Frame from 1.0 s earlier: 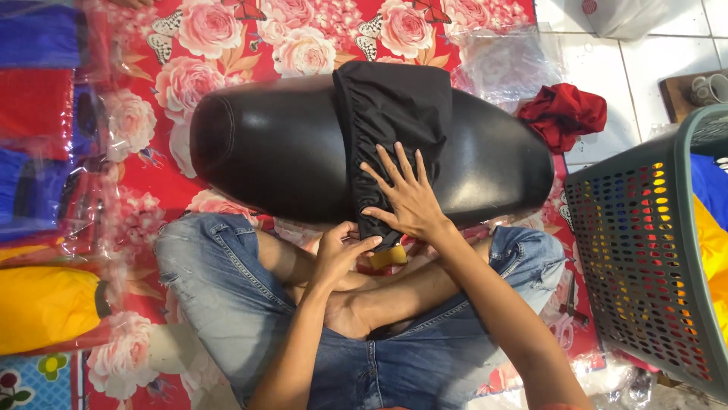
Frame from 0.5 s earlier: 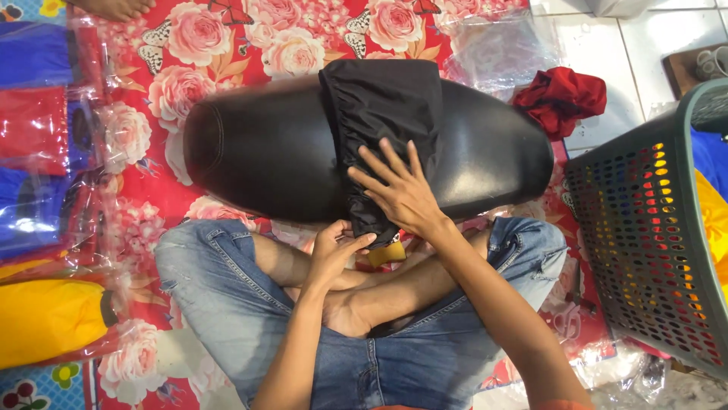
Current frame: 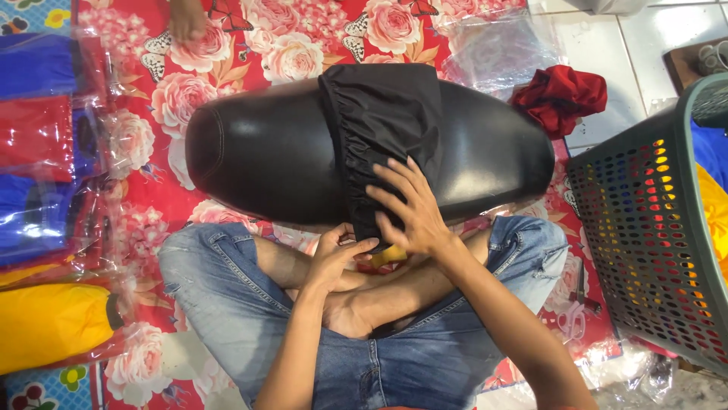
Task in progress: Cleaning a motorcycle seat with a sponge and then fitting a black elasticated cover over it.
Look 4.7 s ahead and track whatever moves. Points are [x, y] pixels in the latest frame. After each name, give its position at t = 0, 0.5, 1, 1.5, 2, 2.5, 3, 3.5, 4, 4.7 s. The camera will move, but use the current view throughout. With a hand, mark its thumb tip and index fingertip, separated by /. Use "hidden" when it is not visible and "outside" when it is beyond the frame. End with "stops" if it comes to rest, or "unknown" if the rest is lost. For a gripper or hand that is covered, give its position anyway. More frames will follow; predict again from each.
left hand: [378, 242]/[368, 235] [370, 236]/[368, 234] [354, 221]/[362, 214] [366, 198]/[353, 194] [367, 181]/[356, 185] [360, 157]/[350, 162] [362, 156]/[352, 167] [365, 159]/[353, 165] [403, 179]/[402, 139] [403, 184]/[392, 134]
right hand: [376, 221]/[363, 192] [396, 239]/[372, 223] [409, 232]/[385, 212] [414, 186]/[408, 194] [412, 172]/[408, 179] [408, 149]/[407, 153] [407, 149]/[408, 158] [405, 153]/[407, 158] [406, 154]/[408, 158] [430, 187]/[434, 173]

